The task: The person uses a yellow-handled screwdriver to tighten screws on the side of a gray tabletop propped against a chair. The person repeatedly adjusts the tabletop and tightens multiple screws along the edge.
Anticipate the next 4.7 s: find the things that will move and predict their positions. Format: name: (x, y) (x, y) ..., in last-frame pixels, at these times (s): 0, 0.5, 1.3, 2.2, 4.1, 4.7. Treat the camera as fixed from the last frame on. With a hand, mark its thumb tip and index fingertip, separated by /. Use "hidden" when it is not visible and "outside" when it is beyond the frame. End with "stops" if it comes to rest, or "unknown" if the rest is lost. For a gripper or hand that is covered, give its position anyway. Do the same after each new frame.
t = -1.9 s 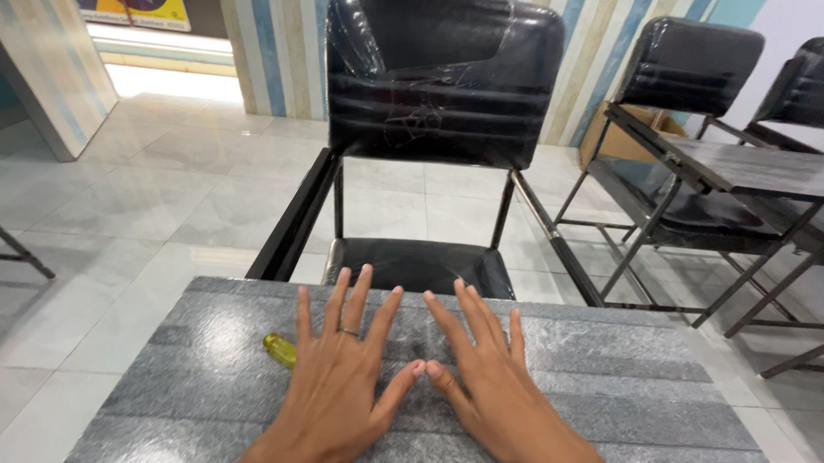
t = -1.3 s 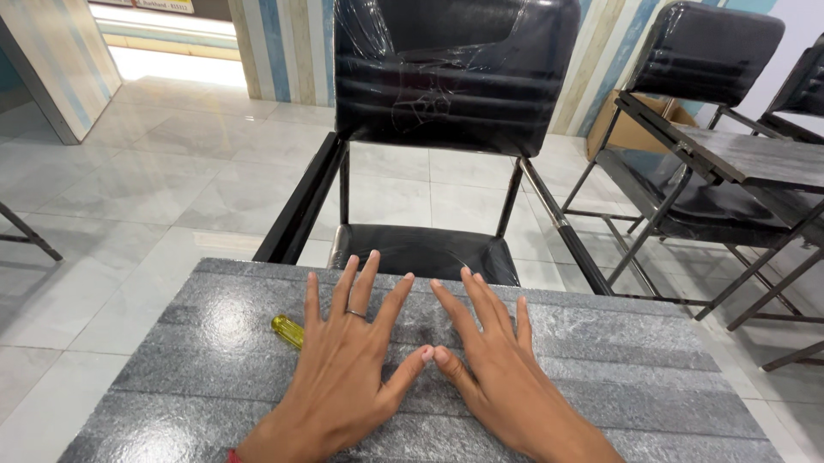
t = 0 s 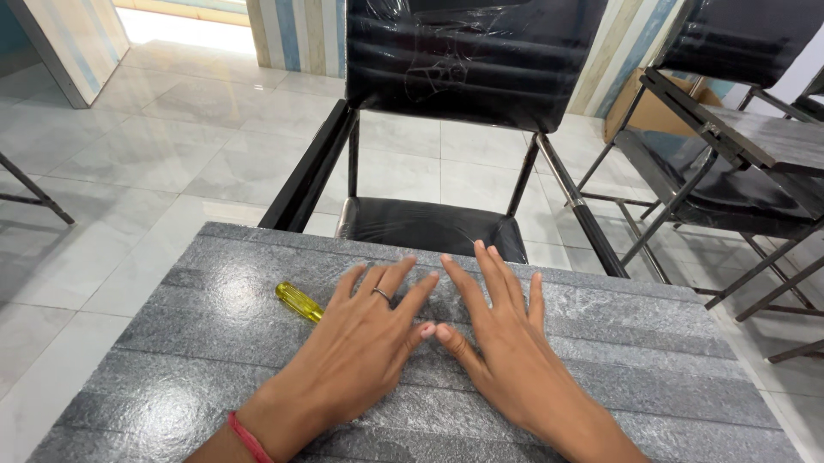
yellow-handled screwdriver: (308, 309) (308, 309) (356, 271) (458, 324) outside hidden
gray tabletop with black frame: (425, 358) (425, 358) (425, 358) (425, 358) (524, 362) (674, 179)
left hand: (429, 326)/(429, 273) (294, 304)/(336, 272) (345, 286)/(336, 280) (433, 341)/(446, 318) unknown
right hand: (436, 327)/(445, 258) (433, 327)/(451, 260) (434, 324)/(456, 253) (433, 346)/(431, 299) outside outside

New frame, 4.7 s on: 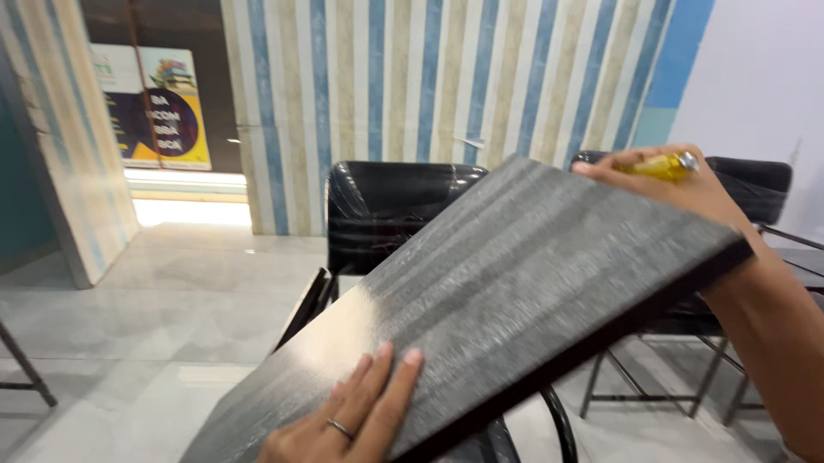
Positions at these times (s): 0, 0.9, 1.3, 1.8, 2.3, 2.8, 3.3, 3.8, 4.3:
yellow-handled screwdriver: (646, 166) (316, 148) (262, 257) (243, 440) outside outside outside (190, 460) (189, 461)
gray tabletop with black frame: (457, 328) (51, 233) (25, 237) (25, 250) (48, 274) (38, 272) (45, 269) (42, 281) (42, 281)
left hand: (393, 406)/(409, 353) outside outside outside (68, 459)/outside outside/(36, 449) outside/(44, 455) outside/(48, 458) outside/(51, 458)
right hand: (591, 176)/(593, 193) (277, 134)/(270, 148) (243, 232)/(220, 255) (215, 425)/(222, 428) (223, 443)/(184, 451) outside/(183, 461) outside/(199, 462) outside/(185, 458) outside/(179, 456)

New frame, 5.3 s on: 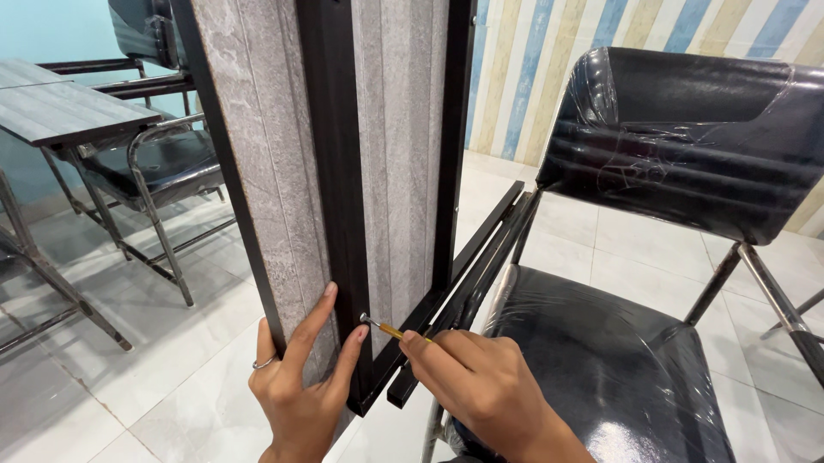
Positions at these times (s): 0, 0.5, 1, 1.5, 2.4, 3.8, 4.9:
yellow-handled screwdriver: (415, 341) (415, 350) (421, 333) (416, 339) (402, 326) (392, 331) (388, 329)
right hand: (407, 347)/(412, 335) (401, 352)/(413, 343) (420, 336)/(424, 321) (394, 336)/(429, 346) (410, 334)/(418, 345) (393, 337)/(406, 331) (390, 334)/(412, 346)

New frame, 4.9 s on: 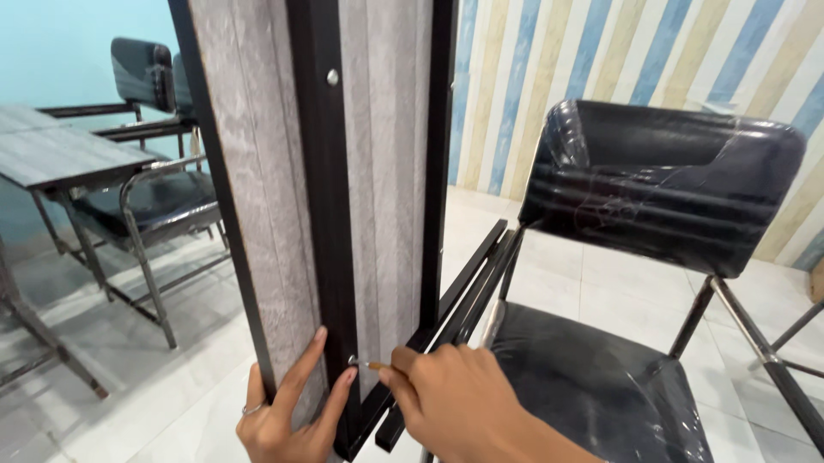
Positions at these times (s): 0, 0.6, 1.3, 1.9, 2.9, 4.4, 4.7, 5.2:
yellow-handled screwdriver: (380, 368) (425, 357) (415, 373) (408, 388) (395, 372) (431, 384) (432, 391) (425, 387)
gray tabletop with black frame: (339, 154) (338, 140) (341, 134) (336, 160) (332, 183) stops
left hand: (343, 377)/(326, 358) (340, 362)/(311, 330) (340, 362)/(315, 323) (345, 369)/(321, 328) (346, 371)/(321, 322) (407, 397)/(411, 361) (402, 398)/(416, 360) (408, 393)/(410, 361)
right hand: (382, 373)/(404, 384) (410, 367)/(426, 361) (416, 387)/(413, 357) (405, 390)/(398, 359) (396, 379)/(426, 369) (418, 351)/(404, 365) (423, 339)/(405, 360) (522, 277)/(431, 320)

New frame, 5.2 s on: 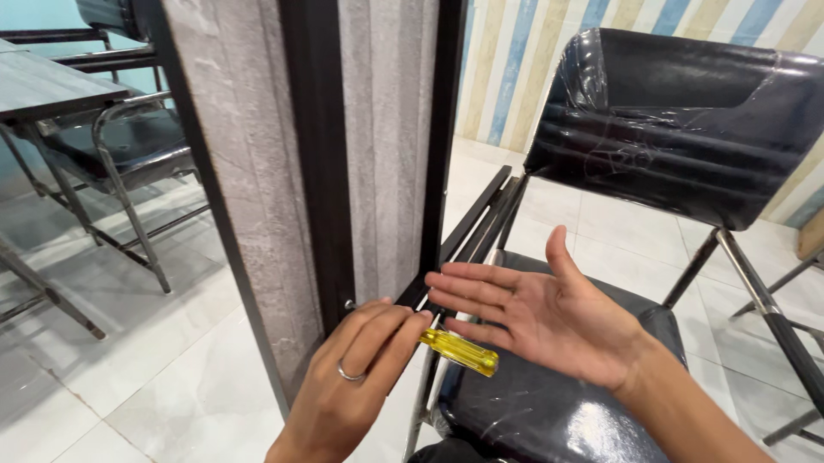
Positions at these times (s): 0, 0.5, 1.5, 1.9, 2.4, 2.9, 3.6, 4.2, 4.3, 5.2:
yellow-handled screwdriver: (435, 340) (436, 331) (438, 332) (438, 336) (449, 357) (427, 339) (399, 321) (403, 322) (403, 322) (399, 311)
gray tabletop with black frame: (332, 96) (332, 96) (332, 96) (332, 96) (332, 96) (332, 96) (346, 88) stops
small silver screw: (349, 305) (349, 305) (349, 305) (349, 305) (349, 305) (358, 305) (371, 306) (369, 310) stops
left hand: (415, 345)/(419, 312) (405, 341)/(420, 304) (409, 347)/(423, 305) (408, 347)/(417, 309) (412, 358)/(423, 321) (392, 359)/(390, 321) (365, 325)/(337, 320) (365, 323)/(339, 319) (364, 323)/(338, 317) (356, 324)/(339, 313)
right hand: (551, 221)/(442, 267) (496, 291)/(509, 313) (497, 282)/(476, 323) (441, 298)/(424, 360) (427, 333)/(429, 380) (413, 329)/(423, 376) (412, 335)/(442, 368) (402, 340)/(442, 345) (400, 341)/(439, 340) (401, 316)/(441, 319)

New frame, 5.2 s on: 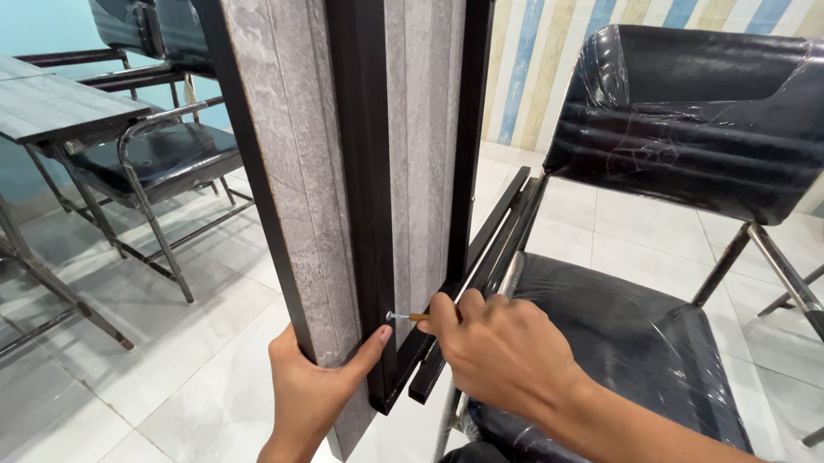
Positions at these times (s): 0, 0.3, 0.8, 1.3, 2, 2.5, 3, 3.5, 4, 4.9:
yellow-handled screwdriver: (426, 318) (421, 322) (459, 321) (440, 330) (404, 338) (431, 333) (424, 321) (491, 187) (484, 54) (449, 11)
gray tabletop with black frame: (373, 96) (372, 98) (378, 98) (380, 99) (379, 99) (377, 100) (381, 97) (362, 27) (364, 72) (357, 40)
left hand: (383, 332)/(365, 321) (386, 331)/(364, 322) (376, 322)/(364, 327) (368, 321)/(358, 328) (368, 325)/(356, 335) (368, 325)/(355, 323) (346, 305)/(307, 264) (345, 131)/outside (361, 99)/outside (357, 51)/outside
right hand: (428, 323)/(468, 326) (421, 324)/(453, 343) (402, 321)/(411, 319) (393, 324)/(399, 314) (384, 332)/(399, 313) (391, 323)/(398, 322) (412, 315)/(418, 310) (476, 186)/(474, 167) (487, 57)/(474, 50) (454, 41)/outside

